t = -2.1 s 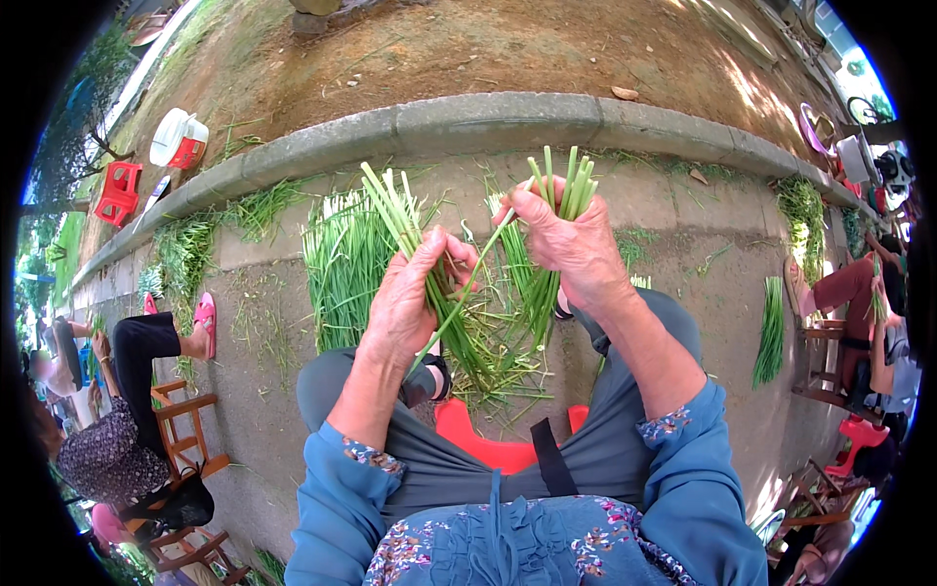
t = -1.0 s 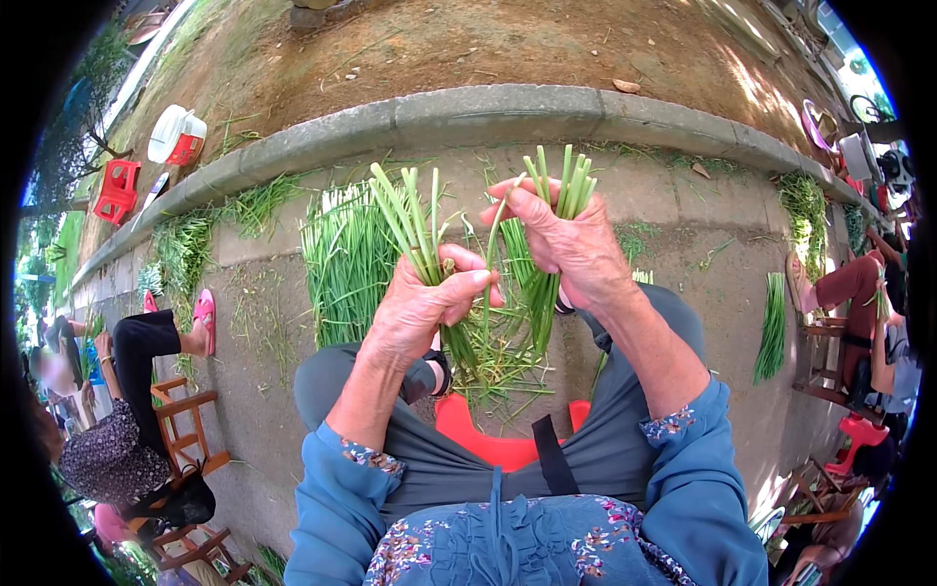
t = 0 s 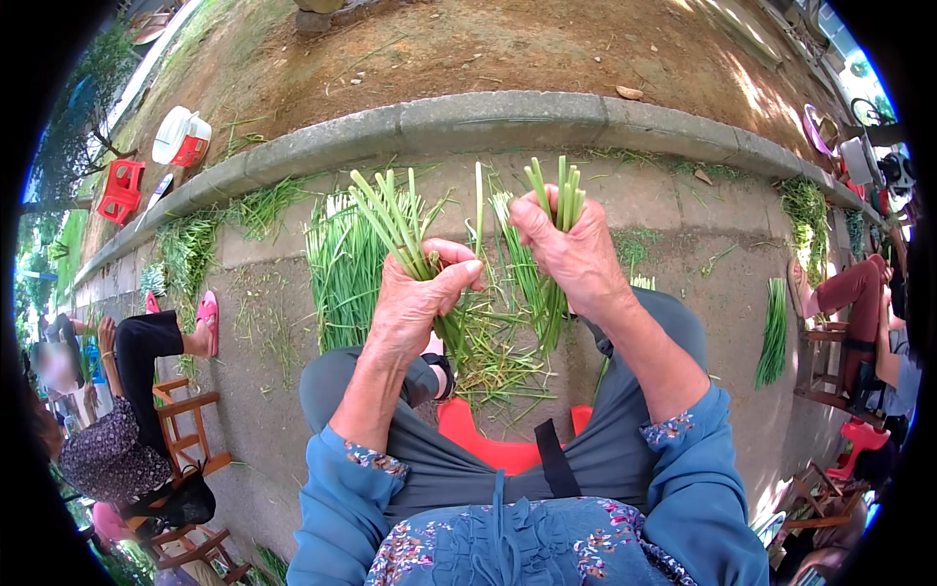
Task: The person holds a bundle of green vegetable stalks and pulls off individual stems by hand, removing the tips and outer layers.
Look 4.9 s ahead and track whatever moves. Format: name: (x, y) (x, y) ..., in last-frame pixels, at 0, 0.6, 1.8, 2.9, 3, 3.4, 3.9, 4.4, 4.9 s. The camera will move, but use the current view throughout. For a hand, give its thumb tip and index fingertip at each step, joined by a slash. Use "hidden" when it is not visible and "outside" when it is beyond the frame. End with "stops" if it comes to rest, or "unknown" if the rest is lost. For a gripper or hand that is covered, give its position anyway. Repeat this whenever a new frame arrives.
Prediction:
bunch of green stalks: (422, 270) (430, 272) (439, 269) (462, 272) (448, 267) (424, 263) (443, 279) (445, 281) (455, 275)
bunch of green stalks: (555, 242) (544, 251) (565, 237) (546, 247) (548, 247) (574, 233) (563, 240) (546, 248) (546, 246)
left hand: (475, 266)/(473, 261) (490, 273)/(487, 271) (463, 241)/(489, 272) (488, 262)/(504, 303) (475, 249)/(501, 287) (447, 236)/(476, 264) (495, 274)/(506, 282) (502, 281)/(505, 285) (489, 261)/(505, 283)
right hand: (514, 206)/(514, 222) (513, 206)/(489, 223) (538, 183)/(520, 204) (493, 224)/(496, 228) (501, 219)/(501, 227) (544, 181)/(535, 196) (524, 192)/(522, 197) (506, 208)/(497, 228) (510, 202)/(511, 232)

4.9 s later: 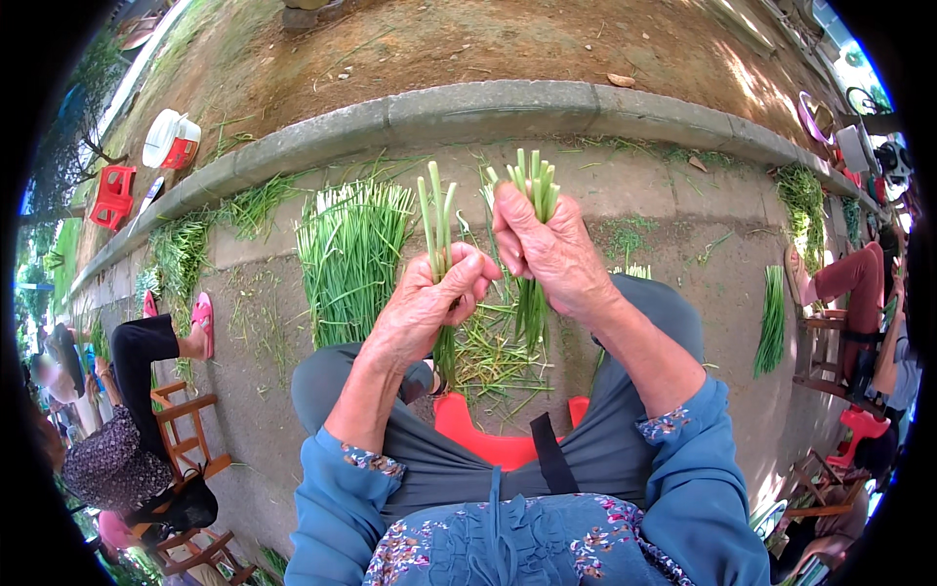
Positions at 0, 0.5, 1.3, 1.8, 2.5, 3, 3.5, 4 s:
bunch of green stalks: (442, 270) (436, 267) (426, 275) (412, 269) stops
single green stalk: hidden (465, 265) (484, 260) (467, 261) stops
left hand: (476, 254)/(494, 276) (453, 241)/(493, 280) (479, 267)/(491, 270) (470, 264)/(477, 260) stops
right hand: (496, 193)/(498, 224) (482, 212)/(483, 223) (497, 196)/(498, 204) (476, 242)/(469, 229) (479, 236)/(465, 230) (479, 230)/(466, 230) (476, 234)/(463, 228) (486, 221)/(487, 224)

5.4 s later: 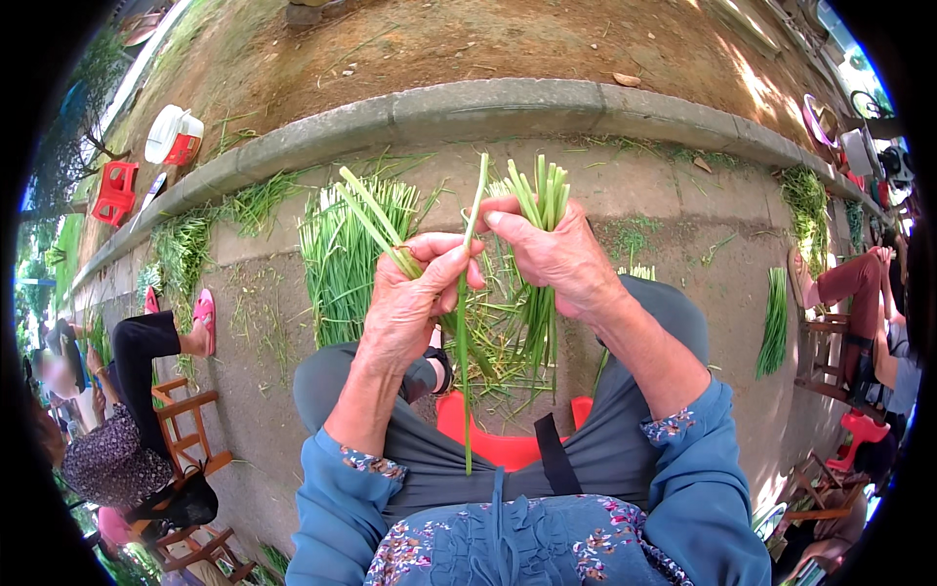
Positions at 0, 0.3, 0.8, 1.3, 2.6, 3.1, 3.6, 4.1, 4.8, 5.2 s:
right hand: (496, 221)/(486, 217) (476, 243)/(466, 238) (478, 238)/(466, 237) (476, 240)/(458, 233) (483, 225)/(484, 224) (488, 227)/(492, 225) (491, 232)/(498, 237) (495, 234)/(501, 236) (496, 228)/(505, 239) (503, 230)/(505, 234)

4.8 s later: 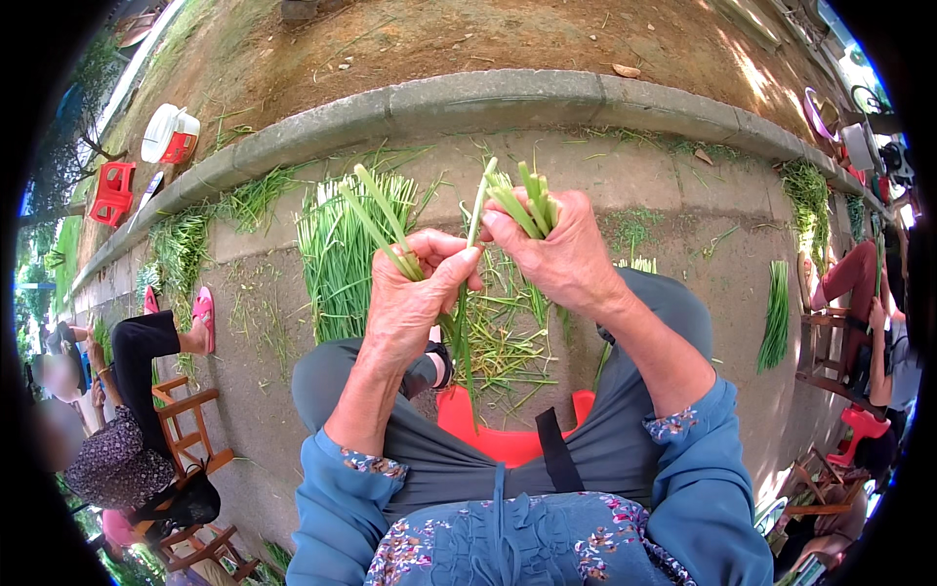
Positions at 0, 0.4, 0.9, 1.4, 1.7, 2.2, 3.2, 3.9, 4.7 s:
single green stalk: (468, 253) (472, 255) (473, 252) (467, 250) (465, 249) (449, 250) (472, 251) stops
left hand: (472, 252)/(473, 250) (473, 252)/(480, 250) (471, 248)/(486, 242) (466, 250)/(469, 243) (465, 244)/(468, 247) (452, 239)/(459, 248) (471, 248)/(479, 252) stops
right hand: (495, 221)/(505, 232) (502, 223)/(504, 227) (501, 220)/(500, 227) (498, 228)/(491, 239) (492, 248)/(499, 242) (470, 251)/(478, 228) (495, 227)/(494, 240) (495, 233)/(482, 229) (497, 219)/(499, 239)

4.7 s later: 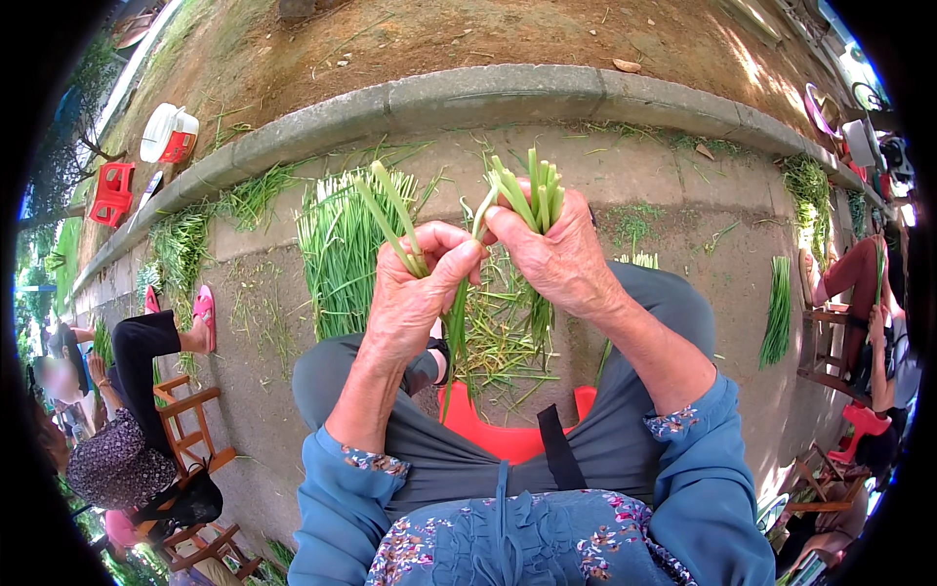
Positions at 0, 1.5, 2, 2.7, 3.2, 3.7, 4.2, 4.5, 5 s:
bunch of green stalks: (417, 265) (422, 266) (416, 274) (408, 261) (369, 251) (389, 252) (419, 253) (441, 255) (455, 266)
bunch of green stalks: (542, 234) (551, 229) (552, 231) (557, 224) (585, 209) (537, 226) stops
single green stalk: (473, 249) (475, 253) (475, 251) (461, 240) (420, 232) (443, 247) (494, 233) hidden hidden
left hand: (472, 244)/(479, 252) (482, 251)/(479, 244) (481, 256)/(474, 241) (460, 235)/(474, 233) (411, 212)/(428, 207) (444, 228)/(455, 227) (465, 232)/(476, 237) (476, 233)/(496, 244) (487, 243)/(515, 266)
right hand: (497, 214)/(499, 234) (499, 203)/(502, 210) (500, 210)/(498, 216) (509, 187)/(505, 183) (541, 166)/(538, 161) (477, 213)/(482, 219) (493, 187)/(486, 214) (502, 174)/(495, 207) (485, 189)/(478, 195)

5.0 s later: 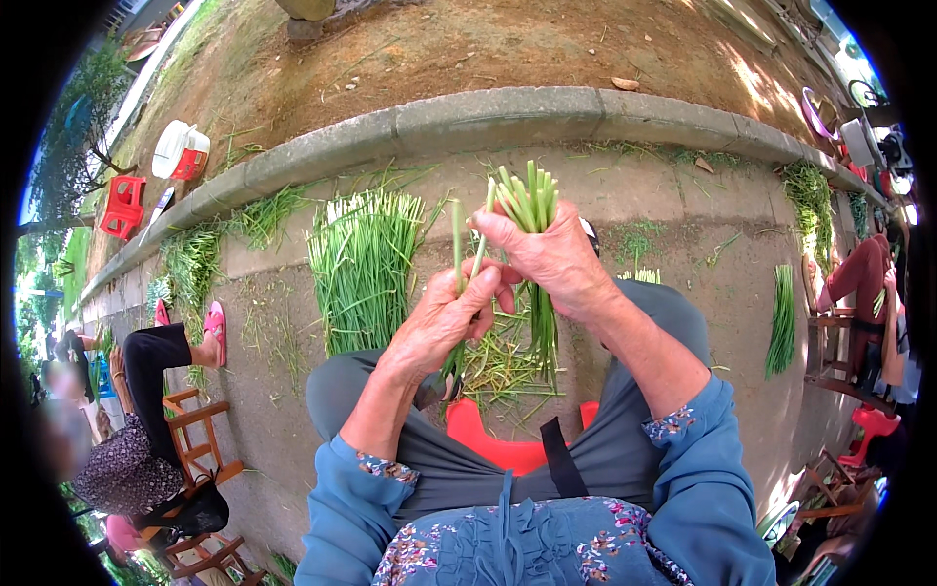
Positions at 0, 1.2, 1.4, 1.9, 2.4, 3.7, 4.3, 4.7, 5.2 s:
bunch of green stalks: (460, 284) (412, 280) (414, 282) stops
left hand: (489, 262)/(516, 283) (472, 262)/(481, 269) (477, 263)/(483, 269) (481, 266)/(486, 270) (476, 264)/(477, 272) (479, 267)/(475, 276) (474, 268)/(482, 254) stops
right hand: (486, 212)/(480, 218) (482, 236)/(472, 229) (486, 230)/(478, 228) (495, 224)/(481, 225) (484, 239)/(473, 229) (486, 238)/(472, 229) (487, 242)/(470, 221) (482, 245)/(468, 221) (490, 231)/(470, 221)

